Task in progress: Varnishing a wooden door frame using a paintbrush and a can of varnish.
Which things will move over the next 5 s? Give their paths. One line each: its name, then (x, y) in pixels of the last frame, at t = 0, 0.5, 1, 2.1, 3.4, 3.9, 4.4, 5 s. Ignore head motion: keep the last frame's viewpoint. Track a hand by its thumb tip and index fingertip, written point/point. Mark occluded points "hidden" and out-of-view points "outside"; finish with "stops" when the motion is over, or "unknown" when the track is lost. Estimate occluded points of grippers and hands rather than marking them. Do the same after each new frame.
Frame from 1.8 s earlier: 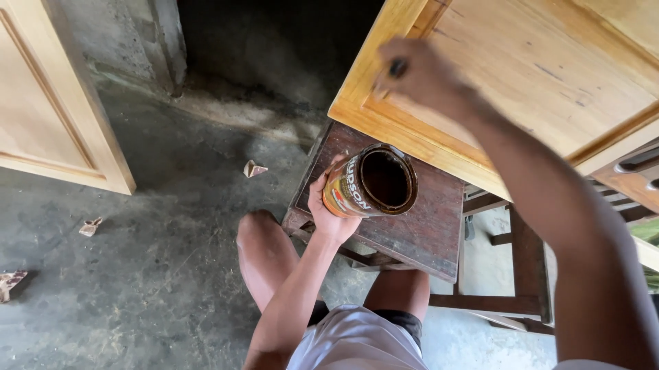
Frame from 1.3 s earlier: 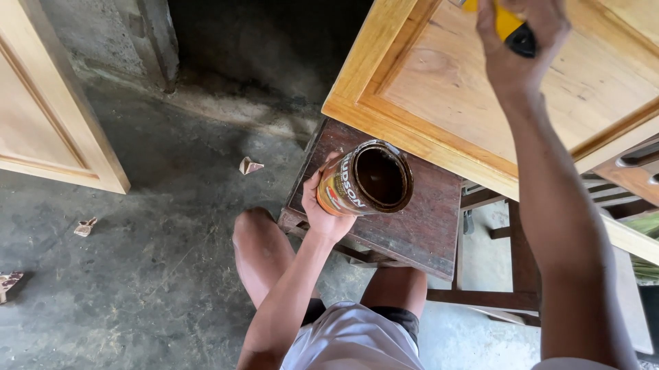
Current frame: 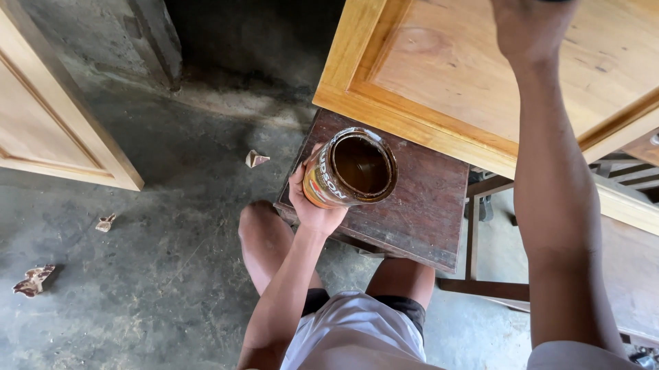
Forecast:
open Hudson varnish can: (350, 170) (350, 172) (352, 174) (341, 169) hidden hidden (409, 187) (425, 175)
yellow and black paintbrush: hidden (390, 108) (484, 27) (559, 184) (535, 255) (622, 247) (607, 249) (593, 201)
left hand: (302, 167)/(320, 149) (301, 166)/(322, 149) (304, 168)/(324, 150) (303, 169)/(334, 150) (337, 148)/(343, 147) unknown

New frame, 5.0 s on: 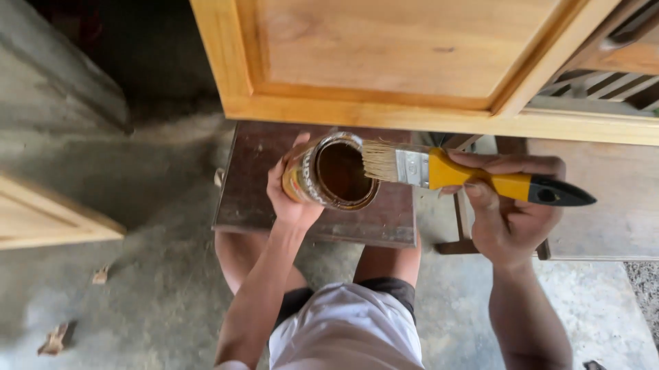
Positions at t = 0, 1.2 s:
yellow and black paintbrush: (463, 173) (414, 141)
left hand: (280, 161)/(308, 140) (274, 161)/(295, 140)
right hand: (472, 185)/(491, 168) (449, 129)/(450, 125)

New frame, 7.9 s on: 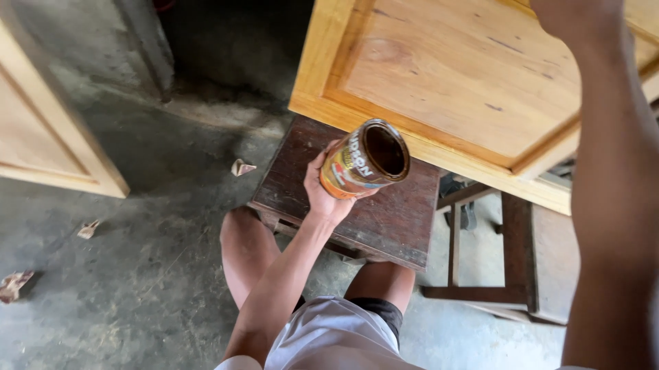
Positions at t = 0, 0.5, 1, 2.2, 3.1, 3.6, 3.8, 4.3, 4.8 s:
open Hudson varnish can: (366, 160) (365, 164) (357, 164) (360, 175) (359, 180) (361, 175) (356, 174) (302, 165) (278, 172)
yellow and black paintbrush: hidden hidden (565, 68) (509, 189) (450, 165) (504, 181) (520, 187) (478, 166) (432, 156)
left hand: (321, 150)/(337, 143) (329, 158)/(361, 152) (329, 160)/(354, 155) (318, 167)/(347, 156) (320, 172)/(343, 157) (327, 167)/(351, 152) (328, 161)/(347, 148) (284, 162)/(304, 147) (255, 172)/(275, 155)

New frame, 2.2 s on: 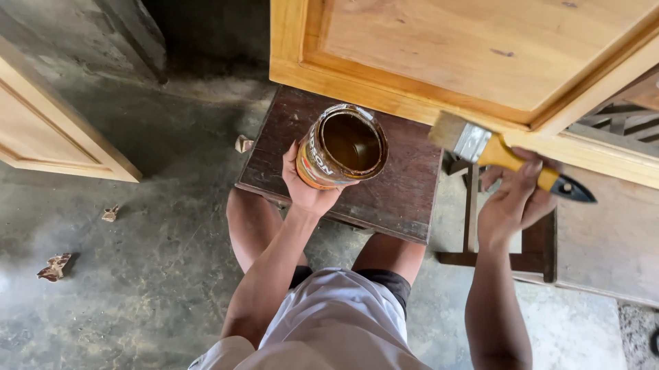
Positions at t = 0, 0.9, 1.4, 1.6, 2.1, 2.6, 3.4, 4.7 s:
open Hudson varnish can: (342, 148) (342, 153) (338, 148) (328, 149) (268, 144) (246, 152) (200, 167) (251, 163)
yellow and black paintbrush: (501, 154) (441, 129) (506, 143) (525, 149) (474, 128) (422, 120) (294, 77) (405, 110)
left hand: (295, 143)/(326, 128) (297, 147)/(322, 129) (299, 143)/(325, 124) (294, 137)/(315, 121) (247, 141)/(269, 124) (220, 155)/(241, 134) (176, 177)/(201, 151) (219, 180)/(249, 154)
right hand: (535, 165)/(525, 156) (449, 152)/(431, 146) (499, 161)/(495, 149) (509, 165)/(502, 153) (467, 147)/(457, 139) (430, 142)/(413, 130) (315, 89)/(289, 78) (397, 132)/(394, 128)

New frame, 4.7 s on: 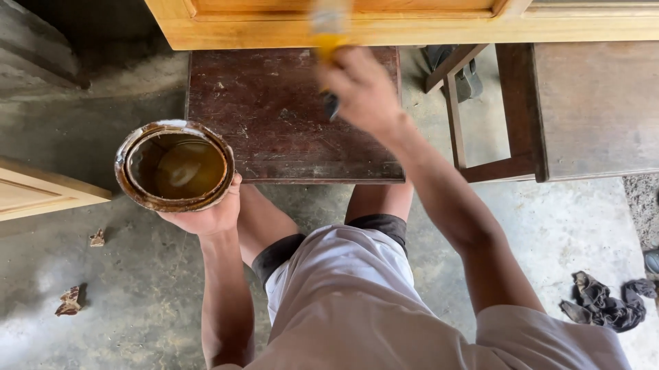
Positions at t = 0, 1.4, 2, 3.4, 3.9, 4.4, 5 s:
open Hudson varnish can: (175, 168) (319, 105) (326, 117) (312, 110) (306, 109) stops
yellow and black paintbrush: (328, 47) (433, 53) (390, 82) outside hidden hidden hidden
left hand: (145, 199)/(169, 158) (261, 98)/(283, 63) (266, 99)/(293, 61) (270, 109)/(304, 95) (259, 107)/(296, 92) stops
right hand: (330, 77)/(323, 74) (445, 44)/(431, 36) (384, 92)/(388, 70) outside unknown

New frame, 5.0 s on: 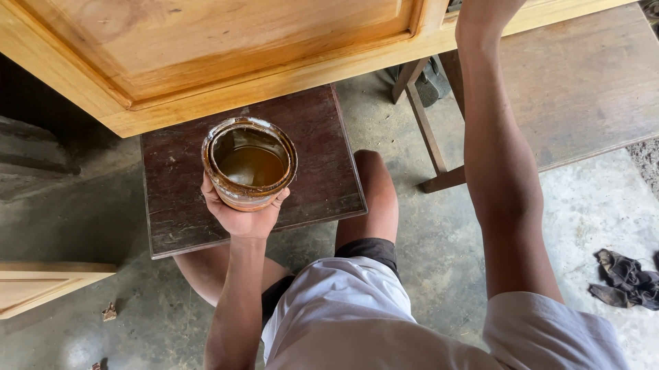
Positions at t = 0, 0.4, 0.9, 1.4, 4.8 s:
yellow and black paintbrush: hidden hidden hidden (489, 53) (488, 27)
left hand: (204, 174)/(240, 155) (204, 179)/(240, 158) (213, 184)/(238, 159) (210, 188)/(235, 164) (210, 177)/(240, 151)

